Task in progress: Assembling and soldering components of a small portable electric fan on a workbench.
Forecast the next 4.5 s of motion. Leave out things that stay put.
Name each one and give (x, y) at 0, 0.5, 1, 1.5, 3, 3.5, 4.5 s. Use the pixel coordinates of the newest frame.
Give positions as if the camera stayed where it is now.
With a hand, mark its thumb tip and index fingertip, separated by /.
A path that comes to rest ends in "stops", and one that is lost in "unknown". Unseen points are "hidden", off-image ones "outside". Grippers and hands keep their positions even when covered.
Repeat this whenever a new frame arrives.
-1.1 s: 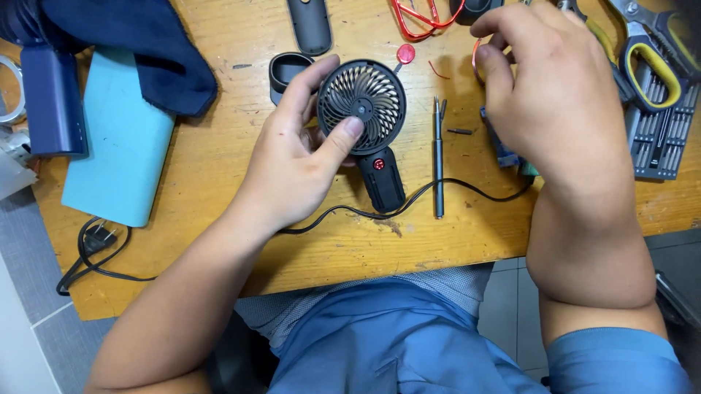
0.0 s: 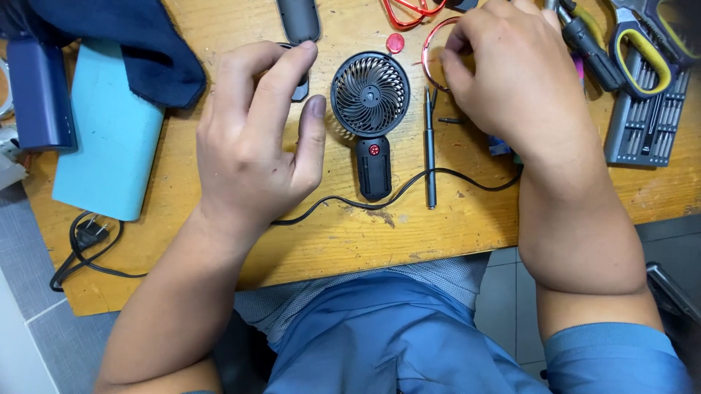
dark navy cloth: (137, 42) (137, 42) (137, 42) (137, 42) (137, 42) (137, 42) (363, 158)
small red round cap: (394, 43) (380, 69) (366, 95) (368, 109) (368, 117) (366, 115) hidden
left hand: (314, 95)/(309, 53) (320, 96)/(317, 75) (294, 85)/(279, 50) outside outside (187, 112)/(153, 93) (357, 140)/(362, 113)
right hand: (448, 48)/(458, 50) (402, 46)/(404, 37) (371, 96)/(378, 93) (375, 107)/(382, 103) (373, 117)/(380, 111) (376, 113)/(380, 107) (381, 125)/(384, 112)

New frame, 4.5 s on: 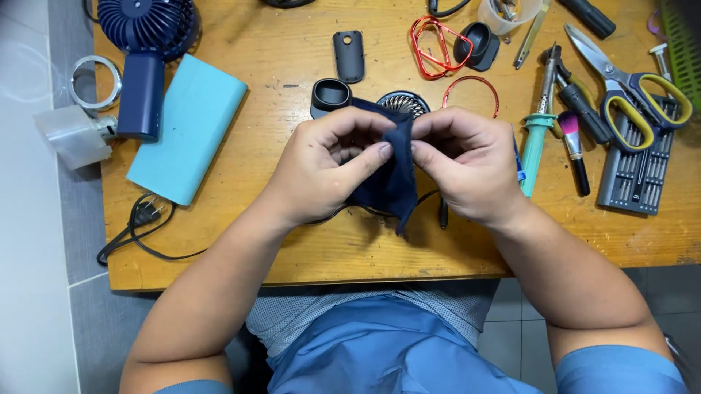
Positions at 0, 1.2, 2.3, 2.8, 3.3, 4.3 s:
dark navy cloth: (389, 170) (375, 173) (373, 182) (369, 180) (366, 182) (362, 173)
left hand: (387, 151)/(393, 131) (368, 143)/(373, 153) (369, 147)/(375, 169) (374, 148)/(398, 142) (374, 148)/(383, 163) (371, 133)/(376, 151)
right hand: (407, 145)/(410, 134) (399, 156)/(394, 133) (391, 164)/(385, 143) (396, 157)/(390, 135) (393, 165)/(388, 144) (392, 165)/(388, 140)

